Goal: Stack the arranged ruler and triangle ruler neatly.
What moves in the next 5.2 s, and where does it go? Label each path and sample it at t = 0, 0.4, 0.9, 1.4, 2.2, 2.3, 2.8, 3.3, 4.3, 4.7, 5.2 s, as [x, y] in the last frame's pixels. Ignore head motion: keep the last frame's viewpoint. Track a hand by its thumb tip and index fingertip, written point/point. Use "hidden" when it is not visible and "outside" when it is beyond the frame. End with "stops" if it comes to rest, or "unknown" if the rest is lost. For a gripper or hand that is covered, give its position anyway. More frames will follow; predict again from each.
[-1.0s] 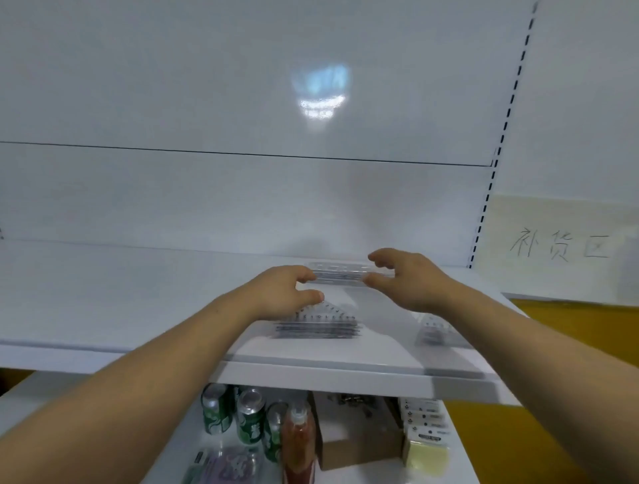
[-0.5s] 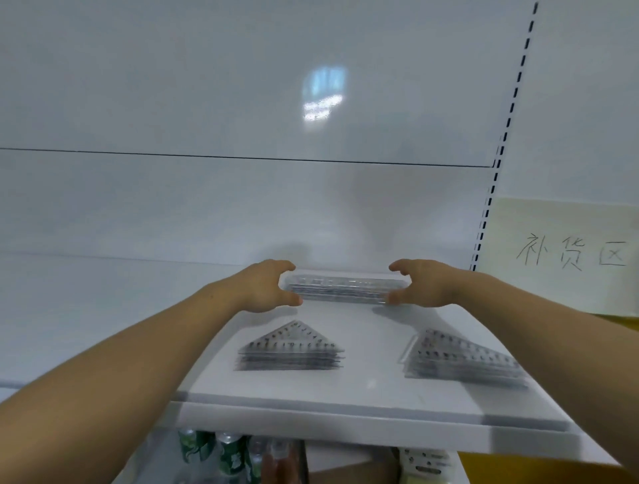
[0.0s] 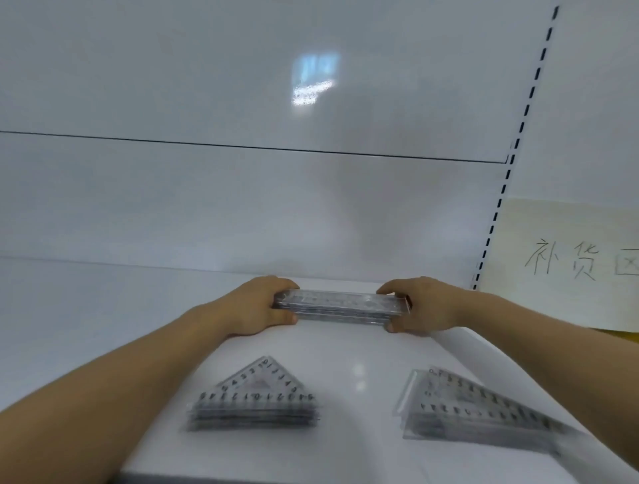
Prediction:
left hand: [300, 316]/[303, 295] [305, 313]/[306, 287] [299, 300]/[303, 274] [290, 322]/[283, 271] [303, 304]/[294, 275] [303, 304]/[296, 273] [301, 309]/[299, 272] [295, 304]/[294, 283] [296, 294]/[300, 285] [298, 305]/[299, 288] [290, 313]/[294, 293]
right hand: [383, 324]/[376, 291] [378, 320]/[375, 282] [384, 301]/[374, 280] [392, 327]/[386, 272] [385, 303]/[375, 291] [385, 304]/[376, 291] [379, 315]/[373, 282] [382, 320]/[373, 282] [381, 299]/[371, 290] [382, 310]/[373, 284] [386, 319]/[376, 287]

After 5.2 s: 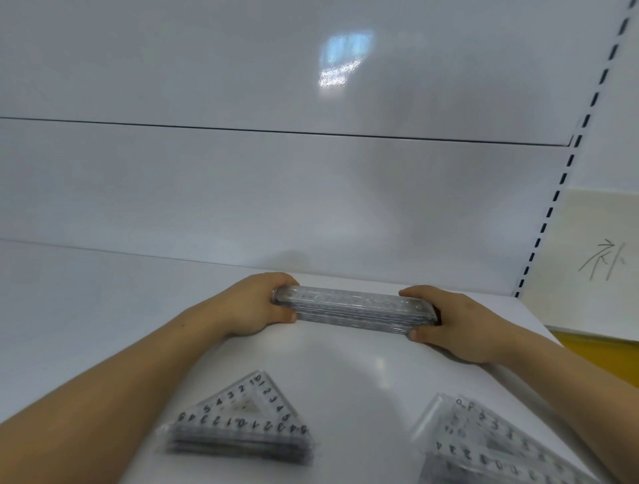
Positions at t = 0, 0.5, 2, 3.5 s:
left hand: [298, 315]/[303, 293] [292, 318]/[284, 267] [301, 302]/[307, 287] [284, 309]/[289, 276]
right hand: [406, 329]/[396, 291] [409, 335]/[410, 276] [403, 309]/[396, 300] [399, 327]/[395, 288]

